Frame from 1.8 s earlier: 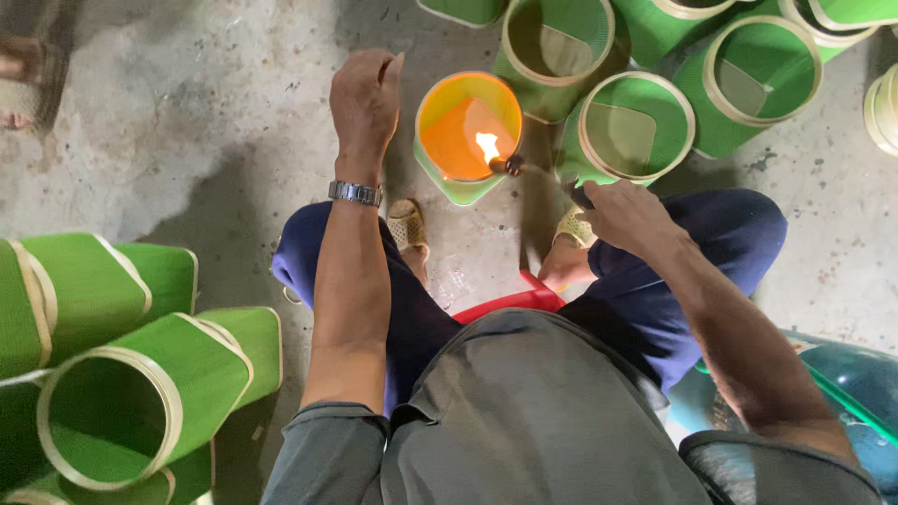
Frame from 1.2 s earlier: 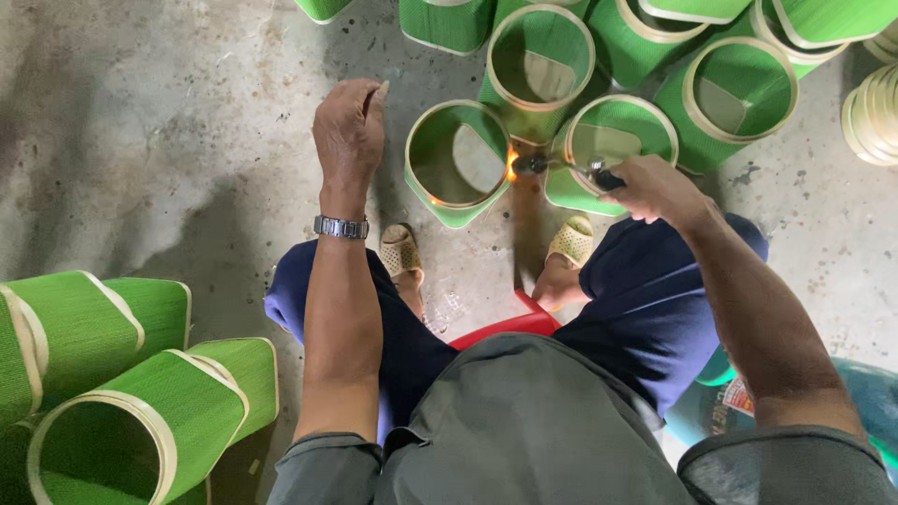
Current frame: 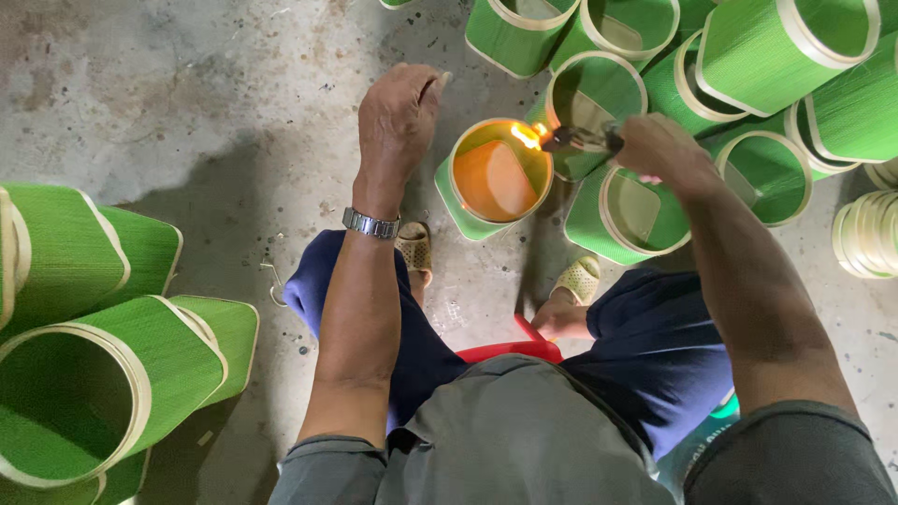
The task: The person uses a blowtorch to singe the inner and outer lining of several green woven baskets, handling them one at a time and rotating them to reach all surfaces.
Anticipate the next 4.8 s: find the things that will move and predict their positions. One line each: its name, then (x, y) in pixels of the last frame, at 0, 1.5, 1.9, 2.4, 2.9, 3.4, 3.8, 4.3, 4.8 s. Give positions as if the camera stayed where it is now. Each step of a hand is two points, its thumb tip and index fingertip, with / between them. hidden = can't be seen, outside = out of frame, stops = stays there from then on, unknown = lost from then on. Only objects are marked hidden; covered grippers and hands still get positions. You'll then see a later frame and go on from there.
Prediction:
gas blowtorch with black handle: (589, 139) (580, 149) (612, 216) (697, 212) (654, 217) (676, 197) (703, 203) (652, 218) (621, 199)
green woven basket: (492, 177) (492, 177) (492, 177) (503, 183) (502, 214) (481, 206) (506, 130) (518, 39) (484, 124)
left hand: (441, 83)/(434, 82) (468, 158)/(456, 161) (457, 208)/(455, 205) (489, 249)/(491, 226) (466, 180)/(457, 185) (367, 159)/(380, 166) (389, 165)/(413, 148) (415, 95)/(433, 79) (394, 154)/(424, 141)
right hand: (613, 155)/(628, 162) (605, 181)/(620, 173) (646, 264)/(653, 256) (724, 285)/(731, 259) (709, 275)/(696, 247) (739, 271)/(727, 233) (746, 273)/(735, 229) (703, 293)/(692, 250) (681, 270)/(681, 222)

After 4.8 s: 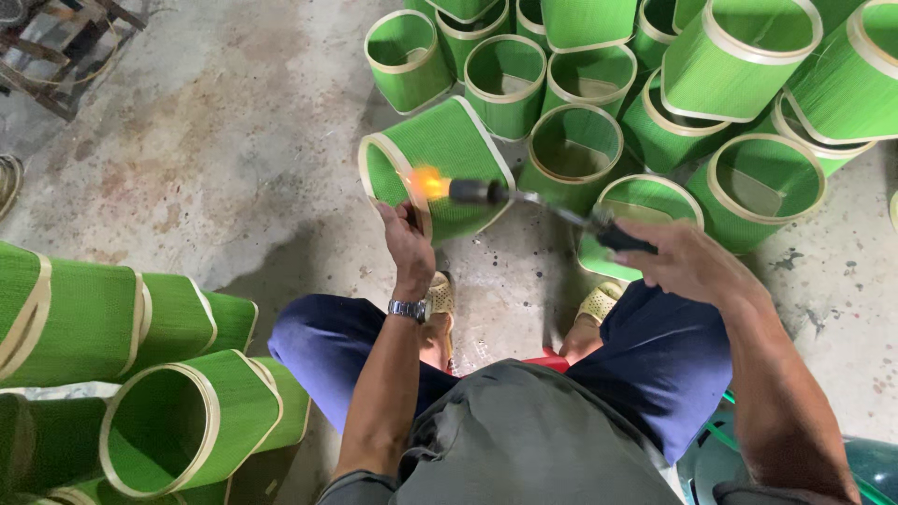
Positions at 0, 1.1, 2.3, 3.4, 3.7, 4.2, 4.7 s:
gas blowtorch with black handle: (554, 209) (585, 187) (637, 165) (629, 206) (605, 201) (613, 142) (562, 163)
green woven basket: (438, 171) (425, 188) (408, 194) (394, 130) (400, 140) (412, 164) (400, 182)
left hand: (378, 207)/(403, 194) (389, 193)/(383, 201) (314, 183)/(326, 178) (326, 191)/(345, 174) (319, 191)/(336, 173) (327, 180)/(341, 175) (358, 177)/(357, 198)
right hand: (618, 261)/(617, 220) (646, 248)/(646, 205) (731, 233)/(718, 189) (708, 265)/(696, 223) (679, 258)/(671, 220) (672, 211)/(656, 167) (621, 237)/(625, 188)

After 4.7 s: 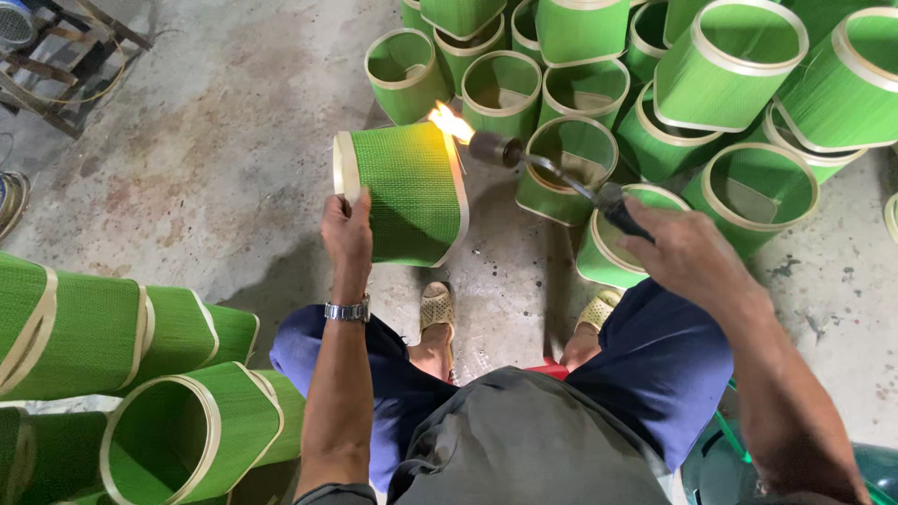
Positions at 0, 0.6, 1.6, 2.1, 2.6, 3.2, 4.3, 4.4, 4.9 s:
gas blowtorch with black handle: (561, 174) (540, 210) (548, 217) (605, 157) (632, 146) (592, 220) (500, 138) (498, 145) (560, 148)
green woven basket: (401, 194) (385, 186) (377, 190) (406, 200) (410, 202) (381, 142) (329, 161) (330, 160) (154, 141)
left hand: (360, 190)/(359, 210) (372, 193)/(367, 217) (342, 185)/(348, 201) (335, 184)/(340, 194) (314, 192)/(322, 188) (309, 192)/(322, 173) (304, 177)/(306, 194) (303, 176)/(306, 193) (201, 170)/(178, 183)
right hand: (621, 246)/(624, 199) (591, 272)/(595, 227) (610, 268)/(612, 235) (687, 205)/(670, 173) (739, 210)/(720, 173) (666, 268)/(654, 233) (555, 211)/(562, 167) (557, 214)/(564, 170) (597, 219)/(609, 180)

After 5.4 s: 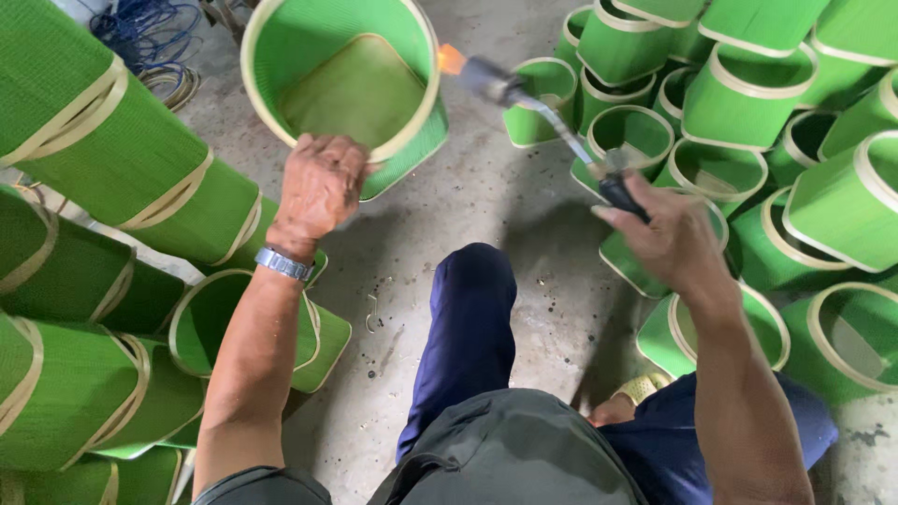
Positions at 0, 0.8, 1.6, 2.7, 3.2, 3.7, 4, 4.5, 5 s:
gas blowtorch with black handle: (564, 132) (547, 108) (501, 71) (821, 298) (791, 313) (793, 299) (785, 291) (680, 266) (614, 235)
green woven basket: (347, 87) (360, 111) (239, 212) (261, 309) stops
green woven basket: (702, 334) (702, 334) (702, 334) (702, 334) (702, 334) (719, 328) (703, 344) (573, 291) (564, 271)
left hand: (373, 164)/(361, 157) (366, 204)/(370, 193) (276, 232)/(272, 232) (304, 243)/(283, 221) (595, 288)/(599, 272) (688, 324)/(658, 325) (658, 338)/(650, 343) (534, 293)/(528, 292) (535, 203)/(522, 188)
right hand: (605, 222)/(614, 184) (599, 192)/(601, 147) (540, 241)/(542, 208) (863, 379)/(867, 366) (804, 356)/(829, 348) (798, 338)/(821, 332) (795, 332)/(816, 328) (704, 303)/(717, 294) (647, 262)/(653, 253)

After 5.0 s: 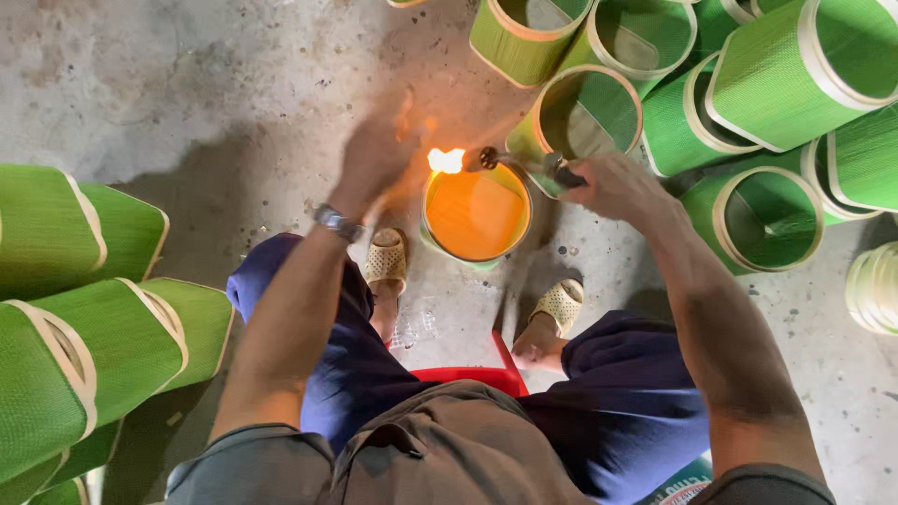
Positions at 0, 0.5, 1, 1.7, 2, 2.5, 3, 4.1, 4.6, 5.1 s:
gas blowtorch with black handle: (530, 164) (585, 191) (584, 198) (477, 189) (472, 197) (464, 232) (490, 284) (585, 281) (595, 262) (608, 266)
left hand: (424, 132)/(404, 105) (375, 58)/(361, 55) (362, 58)/(351, 64) (354, 67)/(343, 51) (365, 79)/(345, 57) (385, 101)/(363, 78) (394, 114)/(379, 108) (450, 204)/(440, 194) (457, 266)/(464, 261) (456, 250)/(452, 247)
right hand: (571, 200)/(577, 184) (625, 226)/(634, 224) (620, 227)/(625, 228) (513, 220)/(522, 210) (508, 225)/(510, 219) (505, 266)/(503, 249) (532, 327)/(531, 292) (598, 335)/(618, 325) (615, 317)/(629, 309) (641, 314)/(642, 301)

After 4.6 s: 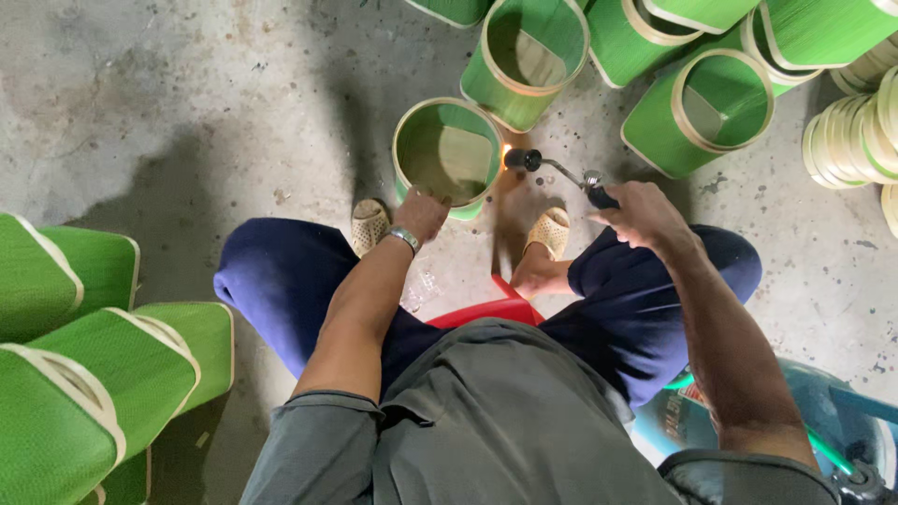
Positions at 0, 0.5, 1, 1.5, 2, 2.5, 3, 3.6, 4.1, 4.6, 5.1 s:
gas blowtorch with black handle: (564, 171) (577, 170) (610, 152) (651, 133) (631, 141) (588, 160) (593, 146) (616, 130) (628, 140) (660, 109) (649, 126)
green woven basket: (448, 157) (444, 155) (413, 199) (399, 161) outside (368, 35) (375, 95) (371, 110) (347, 113) (345, 117) (335, 17)
left hand: (436, 215)/(441, 209) (432, 200)/(427, 198) (357, 144)/(355, 155) (274, 132)/(296, 139) (301, 98)/(323, 82) (290, 92)/(312, 77) (319, 110)/(321, 115) (280, 100)/(282, 111) (219, 93)/(222, 98) (176, 93)/(196, 79) (216, 103)/(245, 80)
right hand: (594, 219)/(606, 210) (616, 207)/(616, 197) (683, 203)/(669, 173) (729, 202)/(713, 157) (695, 212)/(685, 161) (656, 225)/(648, 179) (649, 211)/(651, 161) (676, 199)/(677, 148) (695, 207)/(691, 157) (731, 195)/(723, 146) (709, 211)/(702, 161)

